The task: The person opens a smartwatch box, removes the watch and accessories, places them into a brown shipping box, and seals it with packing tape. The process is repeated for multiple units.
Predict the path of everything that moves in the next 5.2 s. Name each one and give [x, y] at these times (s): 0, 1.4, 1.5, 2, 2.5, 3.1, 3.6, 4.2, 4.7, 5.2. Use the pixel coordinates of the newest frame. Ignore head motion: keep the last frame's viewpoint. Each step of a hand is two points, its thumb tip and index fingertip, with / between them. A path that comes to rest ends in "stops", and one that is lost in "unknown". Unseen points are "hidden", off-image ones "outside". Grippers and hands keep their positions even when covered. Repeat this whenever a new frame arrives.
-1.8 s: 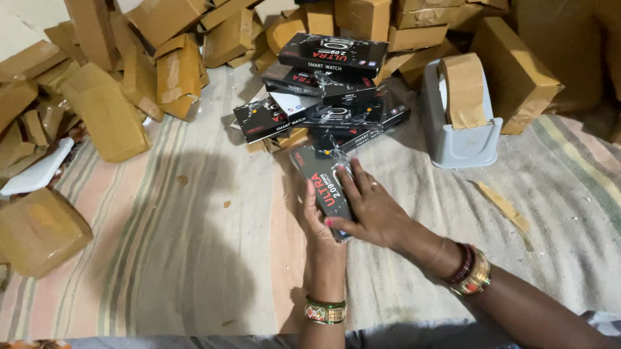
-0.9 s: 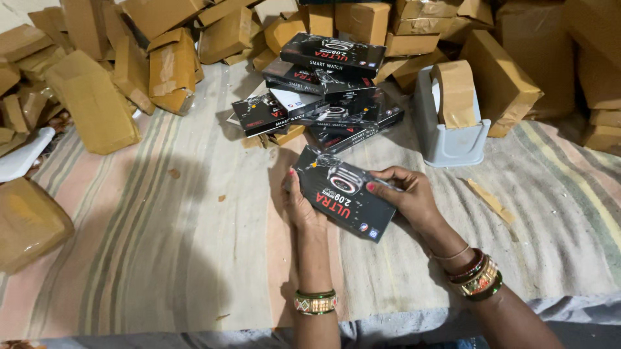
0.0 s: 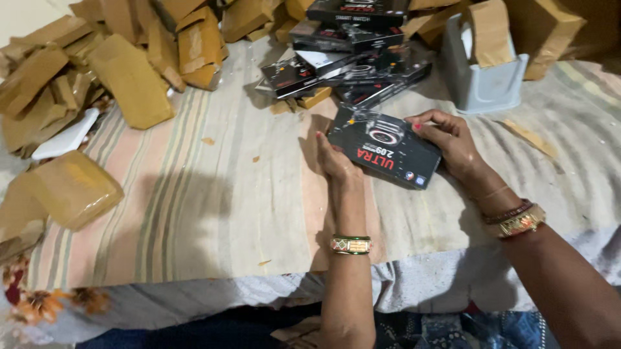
black Ultra smartwatch box: [384, 148] [384, 128] [386, 129] [390, 125] stops
flat brown shipping box: hidden hidden hidden hidden hidden [314, 86] [314, 86] [314, 86] [314, 86] [332, 63]
tall stack of black smartwatch boxes: [340, 37] [340, 37] [340, 37] [340, 37] [332, 39] [245, 112] [240, 117] [257, 111] [233, 93] [233, 93]
small stack of black smartwatch boxes: [380, 78] [380, 78] [380, 78] [380, 78] [380, 78] [380, 78] [380, 78] [366, 79] [321, 102] [298, 114]
left hand: [316, 135]/[336, 118] [359, 121]/[357, 116] [359, 122]/[358, 116] [339, 91]/[333, 103] [308, 75]/[322, 85] [228, 135]/[235, 120] [221, 151]/[222, 132] [277, 112]/[303, 108] [316, 97]/[285, 95] [352, 123]/[336, 90]
right hand: [419, 129]/[410, 127] [422, 127]/[412, 125] [423, 125]/[413, 128] [423, 12]/[438, 13] [363, 18]/[361, 26] [259, 97]/[267, 96] [272, 107]/[288, 126] [393, 68]/[424, 56] [347, 105]/[363, 101] [355, 85]/[348, 52]

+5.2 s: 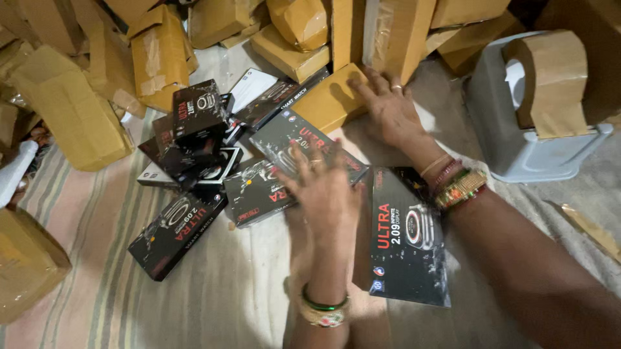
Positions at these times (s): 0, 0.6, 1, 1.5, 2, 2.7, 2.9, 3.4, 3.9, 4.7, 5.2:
flat brown shipping box: [332, 99] [336, 114] [408, 86] [366, 173] [402, 139] [398, 131] [399, 143] [399, 198] [424, 264] [426, 254] [422, 255]
small stack of black smartwatch boxes: [286, 163] [259, 162] [261, 174] stops
torn scrap of brown tape: hidden hidden hidden [329, 69] [411, 9] [507, 74] [502, 93] [474, 174] [555, 281] [547, 277] outside
left hand: [359, 184]/[339, 139] [330, 165]/[321, 138] [364, 155]/[326, 112] [341, 168]/[340, 145] [389, 208]/[388, 177] [411, 195]/[396, 145] [427, 200]/[395, 170] [439, 209]/[351, 172] [496, 335]/[453, 297] [498, 298]/[514, 285] [482, 304]/[502, 276]
right hand: [360, 122]/[353, 80] [369, 125]/[363, 110] [459, 100]/[439, 92] [416, 206]/[390, 189] [449, 130]/[440, 104] [483, 90]/[461, 96] [478, 118]/[459, 103] [461, 190]/[441, 187] [549, 292]/[533, 281] [539, 279]/[528, 268] outside

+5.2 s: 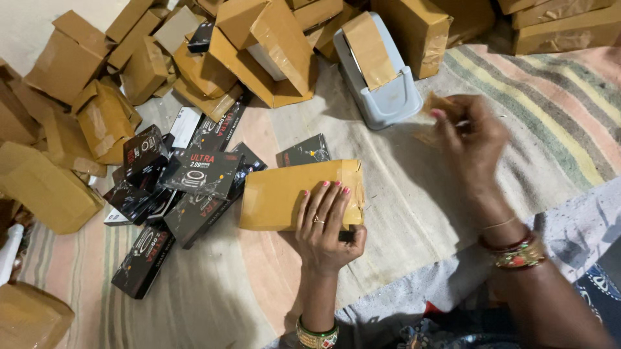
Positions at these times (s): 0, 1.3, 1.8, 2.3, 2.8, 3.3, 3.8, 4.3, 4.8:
flat brown shipping box: [301, 197] [302, 199] [290, 203] [298, 201] [297, 198] [297, 198] [297, 198] [297, 198] [306, 234]
torn scrap of brown tape: [440, 107] hidden hidden [456, 148] stops
strip of brown packing tape: hidden hidden hidden hidden hidden hidden [397, 91] [474, 92] [501, 109]
left hand: [346, 215]/[345, 190] [354, 207]/[347, 191] [337, 213]/[328, 191] [354, 211]/[348, 195] [377, 132]/[358, 79] [360, 72]/[382, 17] [377, 105]/[385, 50] [368, 122]/[345, 128] [323, 237]/[350, 199]
right hand: [444, 106]/[443, 105] [493, 102]/[483, 98] [440, 164]/[433, 154] [391, 155]/[371, 127] [383, 61]/[406, 71] [390, 62]/[402, 67] [397, 106]/[406, 113] [489, 99]/[490, 103] [509, 121]/[492, 120]

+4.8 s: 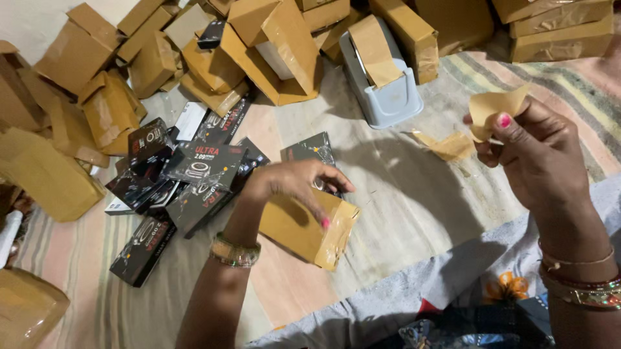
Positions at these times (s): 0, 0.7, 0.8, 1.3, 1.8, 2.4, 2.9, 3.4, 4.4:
flat brown shipping box: [306, 225] [345, 205] [348, 204] [355, 217] [355, 224] [362, 227] [365, 224] stops
strip of brown packing tape: [495, 109] [411, 155] [398, 151] [332, 146] [339, 146] [338, 153] [334, 153] [333, 165] [336, 167]
left hand: [323, 227]/[349, 193] [342, 138]/[343, 128] [340, 140]/[344, 131] [339, 158]/[346, 144] [338, 158]/[343, 147] [325, 161]/[329, 158] [315, 155]/[320, 169] [317, 162]/[302, 158] [322, 177]/[326, 177]
right hand: [502, 120]/[487, 119] [426, 168]/[425, 167] [414, 166]/[413, 162] [346, 154]/[357, 141] [343, 152]/[349, 126] [347, 156]/[353, 161] [348, 151]/[344, 124] [343, 163]/[341, 147] [354, 145]/[360, 118]

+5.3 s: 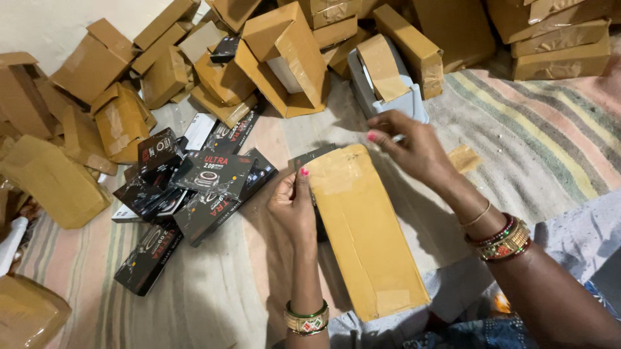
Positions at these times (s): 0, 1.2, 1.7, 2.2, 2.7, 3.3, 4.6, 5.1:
flat brown shipping box: [367, 233] [385, 268] [385, 268] [384, 265] [385, 269] [388, 279] stops
strip of brown packing tape: hidden hidden [396, 101] [480, 136] [398, 206] [391, 203] [390, 220] [380, 219]
left hand: [303, 171]/[307, 171] [365, 107]/[388, 65] [387, 120]/[384, 80] [406, 216]/[390, 201] [395, 217]/[403, 199] [400, 210]/[397, 206] [386, 199]/[389, 206] [393, 222]/[390, 211]
right hand: [372, 136]/[371, 124] [399, 86]/[413, 78] [405, 118]/[410, 122] [499, 142]/[489, 145] [423, 219]/[435, 210] [417, 218]/[431, 202] [407, 217]/[398, 203] [415, 219]/[408, 214]

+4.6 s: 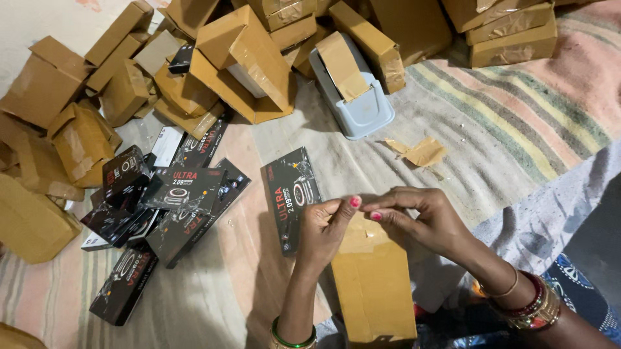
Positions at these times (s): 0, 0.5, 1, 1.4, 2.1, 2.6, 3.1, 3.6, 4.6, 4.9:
black Ultra smartwatch box: [293, 196] [293, 196] [293, 196] [293, 196] [293, 196] [293, 196] [292, 190] [291, 186] [391, 105] [374, 118]
flat brown shipping box: [374, 276] [373, 278] [369, 275] [367, 275] [372, 270] [349, 256] [302, 216] [212, 243] [265, 215] [265, 216]
strip of brown packing tape: [363, 221] [354, 220] [348, 220] [346, 219] [339, 218] [305, 214] [336, 306] [287, 214] hidden hidden
left hand: [357, 201]/[362, 207] [367, 222]/[363, 212] [361, 232]/[355, 218] [353, 232]/[353, 211] [343, 226]/[343, 222] [254, 221]/[265, 205] [250, 230]/[275, 207] [210, 260]/[212, 251] [321, 236]/[334, 242] [306, 182]/[305, 172]
right hand: [379, 216]/[369, 204] [389, 217]/[382, 212] [385, 209]/[371, 199] [380, 218]/[373, 187] [378, 208]/[371, 201] [363, 279]/[352, 215] [324, 210]/[291, 218] [299, 197]/[315, 160] [412, 107]/[459, 71] [394, 118]/[441, 73]

